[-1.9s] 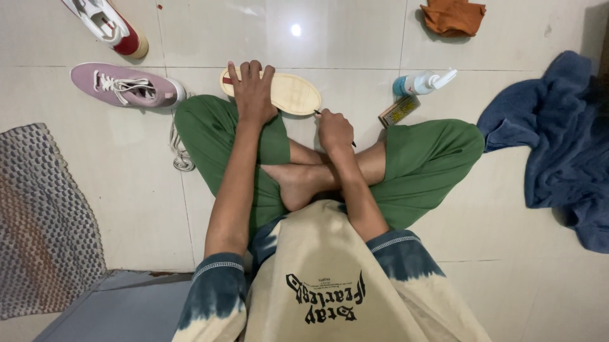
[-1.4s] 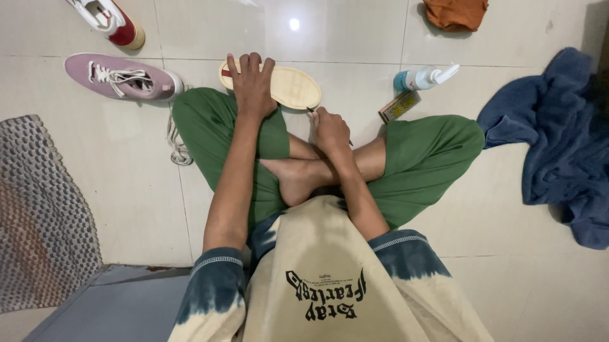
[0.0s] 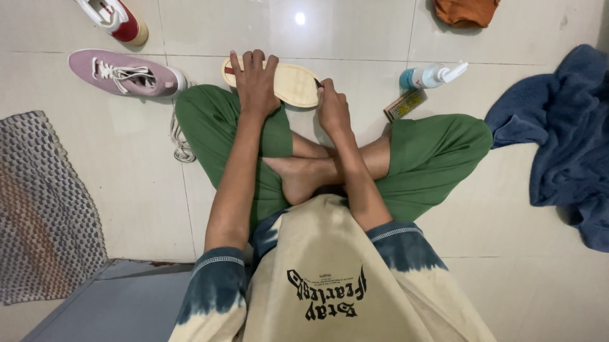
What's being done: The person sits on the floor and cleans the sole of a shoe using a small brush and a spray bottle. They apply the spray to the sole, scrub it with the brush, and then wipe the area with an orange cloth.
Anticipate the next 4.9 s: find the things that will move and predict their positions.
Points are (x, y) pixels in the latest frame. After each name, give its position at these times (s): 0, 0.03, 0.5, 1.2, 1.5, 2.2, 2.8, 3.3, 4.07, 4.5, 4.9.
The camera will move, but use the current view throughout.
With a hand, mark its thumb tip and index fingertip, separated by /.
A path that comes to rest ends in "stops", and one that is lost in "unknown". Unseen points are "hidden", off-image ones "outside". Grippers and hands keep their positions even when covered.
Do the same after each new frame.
small thin black brush: (332, 102) (332, 102) (326, 117) (329, 105) (329, 112) (327, 119) (337, 116) (339, 109) (333, 101) (327, 120) (326, 121)
right hand: (323, 88)/(321, 94) (323, 89)/(321, 94) (324, 98)/(316, 116) (321, 92)/(320, 93) (321, 97)/(319, 104) (320, 105)/(318, 111) (330, 103)/(329, 101) (331, 93)/(328, 102) (327, 87)/(320, 96) (318, 105)/(318, 112) (319, 106)/(317, 115)

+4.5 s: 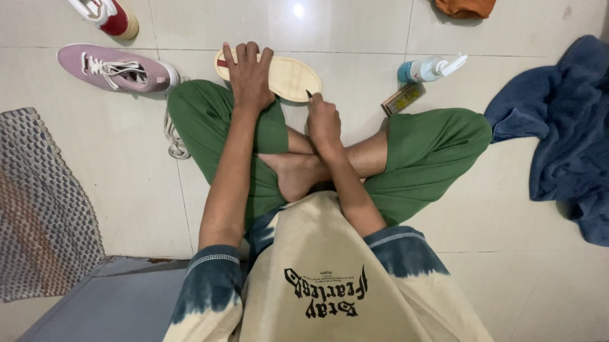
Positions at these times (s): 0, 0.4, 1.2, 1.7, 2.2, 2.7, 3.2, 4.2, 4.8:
small thin black brush: (323, 115) (322, 116) (321, 125) (322, 123) (324, 127) (326, 128) (327, 107) (498, 8) outside
orange cloth: (464, 8) (464, 8) (464, 8) (464, 8) (464, 8) (464, 8) (464, 8) outside outside
left hand: (259, 89)/(266, 58) (260, 90)/(264, 59) (262, 87)/(266, 56) (262, 87)/(266, 56) (261, 87)/(266, 57) (263, 87)/(266, 56) (264, 88)/(268, 56) (270, 91)/(272, 49) (286, 100)/(272, 50)
right hand: (313, 100)/(313, 107) (314, 101)/(313, 110) (311, 109)/(312, 117) (312, 107)/(312, 113) (314, 114)/(311, 103) (314, 118)/(314, 111) (304, 101)/(316, 96) outside outside

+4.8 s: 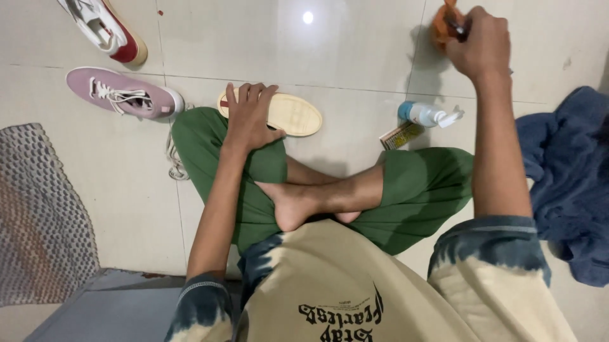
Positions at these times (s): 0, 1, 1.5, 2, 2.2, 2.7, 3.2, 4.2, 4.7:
small thin black brush: (479, 46) (343, 145) (350, 132) (354, 132) (351, 132) (348, 132) (350, 136) (340, 141) (337, 144)
orange cloth: (448, 26) (346, 89) stops
left hand: (285, 134)/(274, 88) (267, 128)/(271, 89) (265, 127)/(272, 88) (266, 125)/(270, 90) (268, 125)/(271, 89) (268, 123)/(271, 90) (270, 121)/(272, 88) stops
right hand: (453, 43)/(467, 32) (322, 136)/(330, 130) (332, 125)/(335, 124) (342, 119)/(342, 121) (332, 126)/(332, 126) (332, 122)/(328, 123) (334, 124)/(331, 124) (328, 125)/(328, 131) (330, 130)/(329, 134)

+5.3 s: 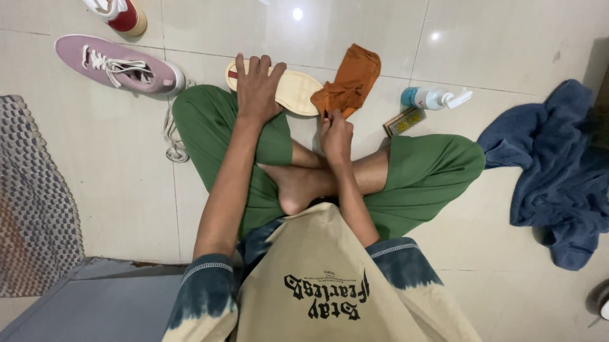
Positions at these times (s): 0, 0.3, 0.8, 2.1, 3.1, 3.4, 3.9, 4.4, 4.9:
small thin black brush: (336, 135) (328, 140) (322, 142) (353, 112) (344, 109) (346, 108) (350, 109) (350, 121) (338, 136)
orange cloth: (350, 84) (348, 90) (346, 96) (347, 86) (346, 85) (346, 83) (346, 84) (349, 88) (348, 94)
right hand: (331, 121)/(329, 125) (325, 124)/(322, 129) (318, 126)/(315, 132) (335, 97)/(333, 95) (329, 94)/(327, 98) (334, 95)/(332, 101) (336, 97)/(335, 102) (339, 107)/(336, 110) (331, 121)/(328, 125)

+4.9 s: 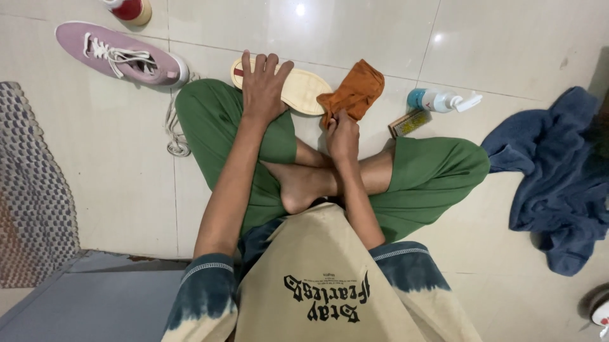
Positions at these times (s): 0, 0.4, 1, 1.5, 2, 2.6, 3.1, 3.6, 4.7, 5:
small thin black brush: (343, 136) (334, 137) (332, 138) (342, 115) (343, 114) (354, 97) (353, 98) (352, 103) (342, 107) (339, 110)
right hand: (336, 120)/(333, 124) (330, 123)/(328, 127) (325, 122)/(324, 127) (332, 99)/(330, 100) (334, 95)/(330, 101) (341, 90)/(337, 88) (338, 87)/(334, 88) (337, 89)/(327, 81) (331, 93)/(327, 84) (329, 96)/(324, 89)

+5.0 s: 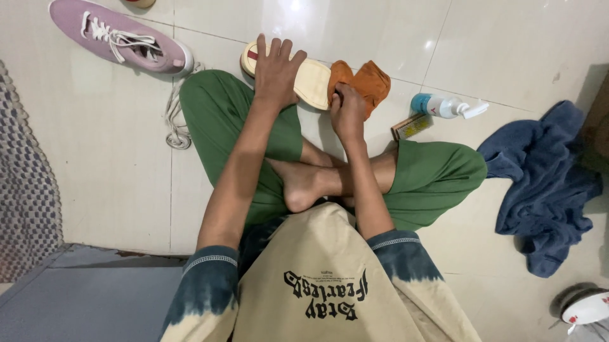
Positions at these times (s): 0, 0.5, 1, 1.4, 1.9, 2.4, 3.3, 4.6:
small thin black brush: (347, 109) (339, 130) (336, 141) (365, 130) (363, 125) (380, 137) (361, 113) (363, 115)
orange cloth: (361, 85) (358, 93) (357, 98) (356, 97) (358, 94) (357, 109) (367, 97) (366, 97)
right hand: (339, 94)/(333, 87) (332, 113)/(328, 104) (328, 131)/(322, 131) (360, 119)/(354, 113) (344, 111)/(354, 92) (360, 126)/(360, 128) (344, 103)/(343, 96) (347, 105)/(346, 94)

